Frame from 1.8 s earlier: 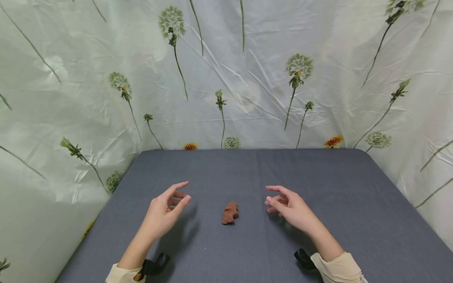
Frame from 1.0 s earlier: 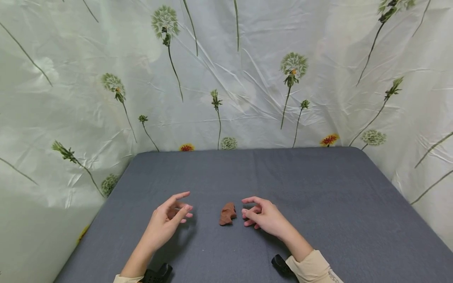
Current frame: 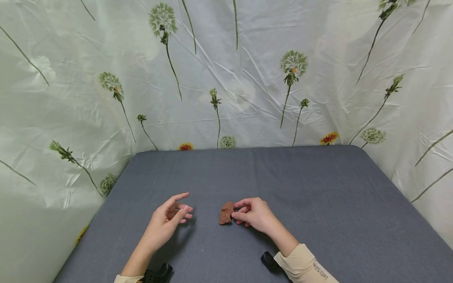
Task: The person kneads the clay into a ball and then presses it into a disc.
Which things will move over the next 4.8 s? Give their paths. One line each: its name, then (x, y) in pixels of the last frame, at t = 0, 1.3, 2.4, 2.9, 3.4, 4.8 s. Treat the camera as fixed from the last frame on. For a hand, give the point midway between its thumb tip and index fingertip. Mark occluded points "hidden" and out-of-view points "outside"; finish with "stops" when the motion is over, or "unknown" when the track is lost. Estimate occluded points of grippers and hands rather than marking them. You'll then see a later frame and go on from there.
reddish-brown clay: (226, 213) (229, 212) (234, 185) (238, 177) (257, 181) (235, 184)
left hand: (187, 202) (188, 203) (231, 157) (225, 152) (246, 163) (220, 150)
right hand: (231, 213) (233, 212) (241, 186) (241, 169) (262, 159) (237, 172)

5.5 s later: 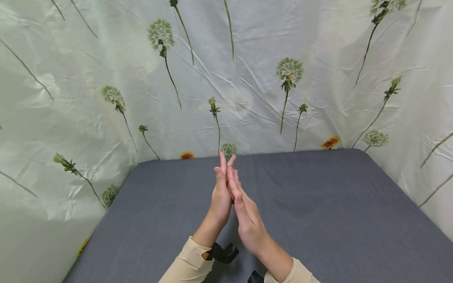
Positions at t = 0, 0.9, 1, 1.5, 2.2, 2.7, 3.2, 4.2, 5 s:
reddish-brown clay: (232, 200) (231, 199) (228, 201) (239, 204) (234, 203) (239, 205) (256, 204) hidden (249, 209)
left hand: (216, 158) (212, 156) (207, 155) (225, 162) (214, 158) (224, 162) (243, 170) (212, 159) (232, 168)
right hand: (231, 183) (233, 181) (230, 183) (237, 179) (240, 177) (240, 180) (261, 165) (232, 185) (257, 167)

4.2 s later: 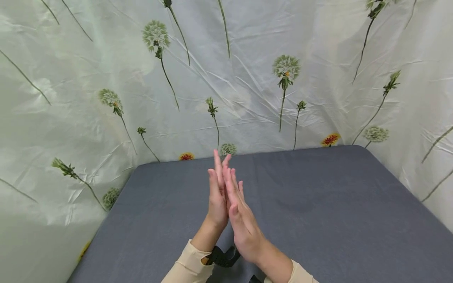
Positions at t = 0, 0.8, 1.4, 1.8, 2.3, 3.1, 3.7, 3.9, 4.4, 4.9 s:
reddish-brown clay: hidden (247, 208) (239, 209) (258, 210) (230, 208) (258, 208) (228, 208) (234, 208) (248, 207) (230, 206)
left hand: (209, 159) (229, 168) (224, 164) (239, 173) (205, 159) (236, 174) (206, 159) (225, 167) (227, 171) (211, 162)
right hand: (229, 185) (255, 167) (242, 178) (267, 160) (235, 181) (267, 161) (229, 188) (240, 180) (254, 168) (231, 186)

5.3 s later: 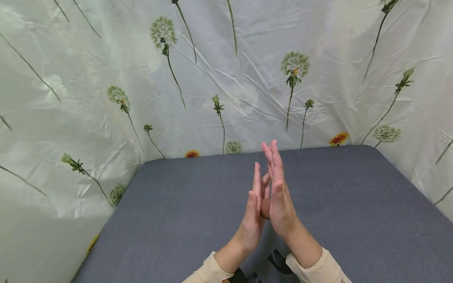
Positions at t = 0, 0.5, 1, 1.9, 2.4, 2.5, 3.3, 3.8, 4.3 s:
reddish-brown clay: (266, 208) (245, 207) (239, 206) (232, 205) (262, 205) (264, 205) (232, 204) (258, 204) (232, 203)
left hand: (251, 174) (223, 164) (218, 159) (209, 156) (248, 173) (249, 174) (212, 158) (244, 171) (211, 158)
right hand: (274, 160) (253, 170) (246, 177) (236, 182) (268, 162) (270, 160) (234, 185) (264, 164) (235, 182)

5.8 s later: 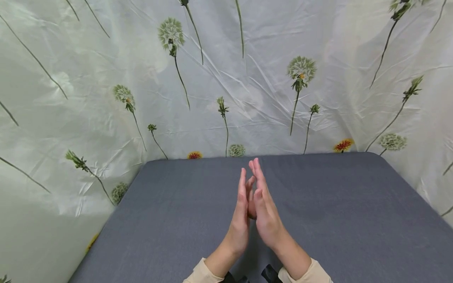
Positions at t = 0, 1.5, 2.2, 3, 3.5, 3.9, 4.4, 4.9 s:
reddish-brown clay: (253, 208) (234, 208) (232, 206) (233, 207) (252, 207) (242, 206) (251, 207) (245, 206)
left hand: (240, 178) (218, 165) (215, 162) (214, 163) (241, 174) (223, 167) (238, 174) (227, 168)
right hand: (255, 173) (235, 187) (237, 188) (240, 186) (255, 177) (248, 180) (254, 177) (250, 179)

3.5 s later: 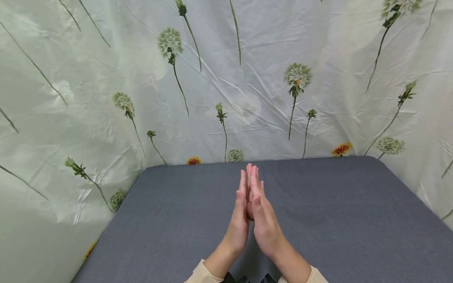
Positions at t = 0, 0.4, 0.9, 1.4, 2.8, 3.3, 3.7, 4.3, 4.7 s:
reddish-brown clay: (251, 211) (240, 210) (250, 211) (244, 210) (228, 211) (253, 211) (238, 210) (252, 210) (242, 209)
left hand: (239, 178) (221, 171) (236, 178) (225, 172) (206, 165) (240, 178) (219, 170) (238, 177) (223, 172)
right hand: (253, 180) (247, 184) (252, 180) (249, 183) (232, 194) (256, 179) (244, 186) (255, 180) (248, 183)

